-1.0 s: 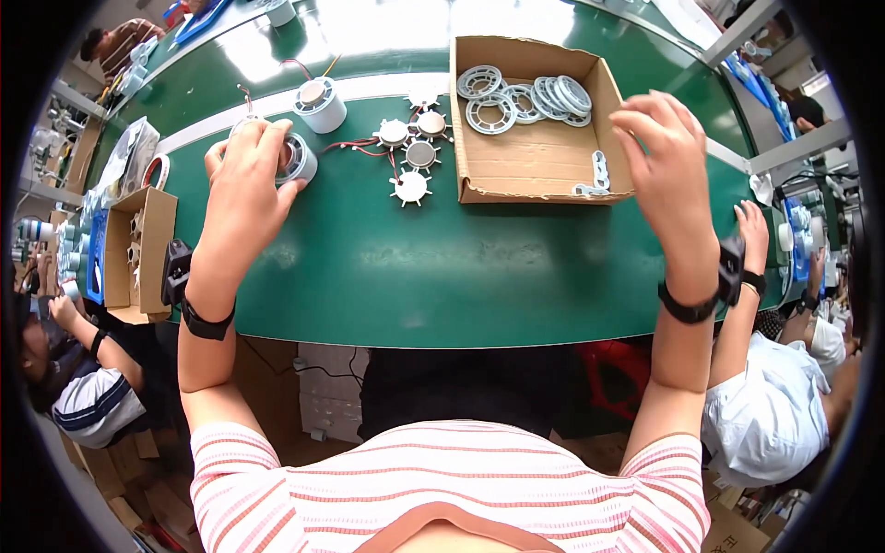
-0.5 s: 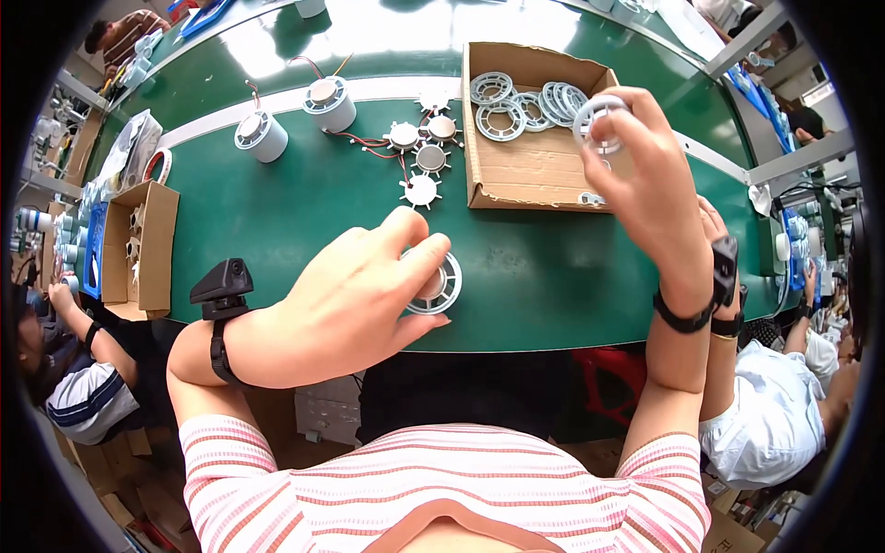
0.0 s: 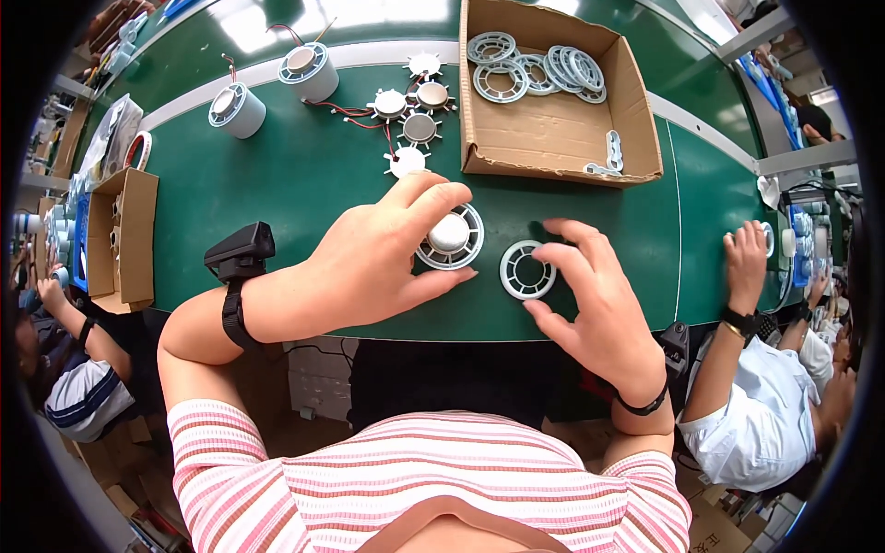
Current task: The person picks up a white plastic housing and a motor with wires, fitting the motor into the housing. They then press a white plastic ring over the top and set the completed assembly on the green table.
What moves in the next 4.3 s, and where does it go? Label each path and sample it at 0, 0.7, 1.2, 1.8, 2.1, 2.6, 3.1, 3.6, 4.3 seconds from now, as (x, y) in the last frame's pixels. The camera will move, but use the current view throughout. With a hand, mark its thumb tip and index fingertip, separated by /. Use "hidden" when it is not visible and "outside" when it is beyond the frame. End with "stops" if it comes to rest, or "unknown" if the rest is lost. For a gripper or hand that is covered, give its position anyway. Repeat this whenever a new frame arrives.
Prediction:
white cylindrical housing with wired motor: (449, 235) (477, 261) (480, 275) (485, 278) (580, 269) hidden hidden hidden hidden
white cylindrical housing with wired motor: (308, 72) (308, 72) (308, 72) (308, 72) (308, 72) (294, 57) (440, 264) (461, 253) (472, 261)
white spoked plastic ring: (527, 270) (525, 269) (483, 276) (489, 279) (593, 269) hidden hidden hidden hidden
white spoked plastic ring: (585, 71) (585, 71) (585, 71) (585, 71) (585, 71) (589, 67) (568, 163) (522, 258) (478, 263)
left hand: (453, 273)/(464, 200) (466, 302)/(495, 224) (470, 312)/(503, 247) (483, 282)/(502, 261) (365, 120)/(379, 86) (296, 80)/(298, 28) (439, 294)/(441, 232) (458, 297)/(484, 232) (473, 305)/(493, 234)
right hand: (537, 307)/(541, 269) (516, 302)/(556, 211) (491, 317)/(492, 224) (500, 314)/(486, 244) (581, 298)/(585, 240) (613, 83)/(613, 60) (581, 204)/(578, 158) (524, 293)/(533, 245) (487, 303)/(498, 226)

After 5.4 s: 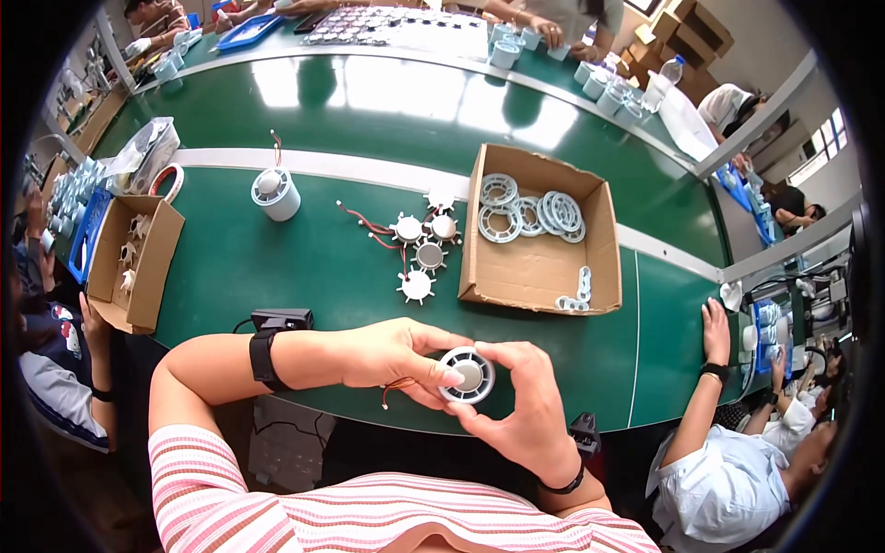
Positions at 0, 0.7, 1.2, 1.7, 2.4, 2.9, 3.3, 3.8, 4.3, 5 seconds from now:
white cylindrical housing with wired motor: (465, 375) (528, 374) hidden hidden hidden hidden hidden hidden hidden hidden
white cylindrical housing with wired motor: (275, 194) (275, 194) (302, 215) (313, 253) (449, 359) (450, 352) (468, 363) (467, 367) (468, 369) (644, 333)
white spoked plastic ring: (466, 375) (540, 374) hidden hidden hidden hidden hidden hidden hidden hidden
white spoked plastic ring: (564, 212) (564, 212) (564, 212) (570, 211) (603, 226) (510, 377) (508, 376) (470, 367) (472, 369) (655, 333)
left hand: (458, 375)/(480, 350) (415, 274)/(413, 244) (297, 239)/(315, 184) (302, 267)/(318, 225) (440, 387)/(450, 335) (437, 387)/(466, 321) (454, 397)/(480, 340) (456, 398)/(489, 338) (464, 378)/(483, 346) (416, 203)/(405, 199)
right hand: (463, 400)/(482, 348) (531, 388)/(548, 341) (624, 280)/(637, 242) (580, 216)/(577, 205) (605, 237)/(604, 215) (514, 386)/(526, 353) (495, 399)/(538, 334) (470, 399)/(494, 321) (471, 400)/(482, 340) (632, 352)/(651, 322)

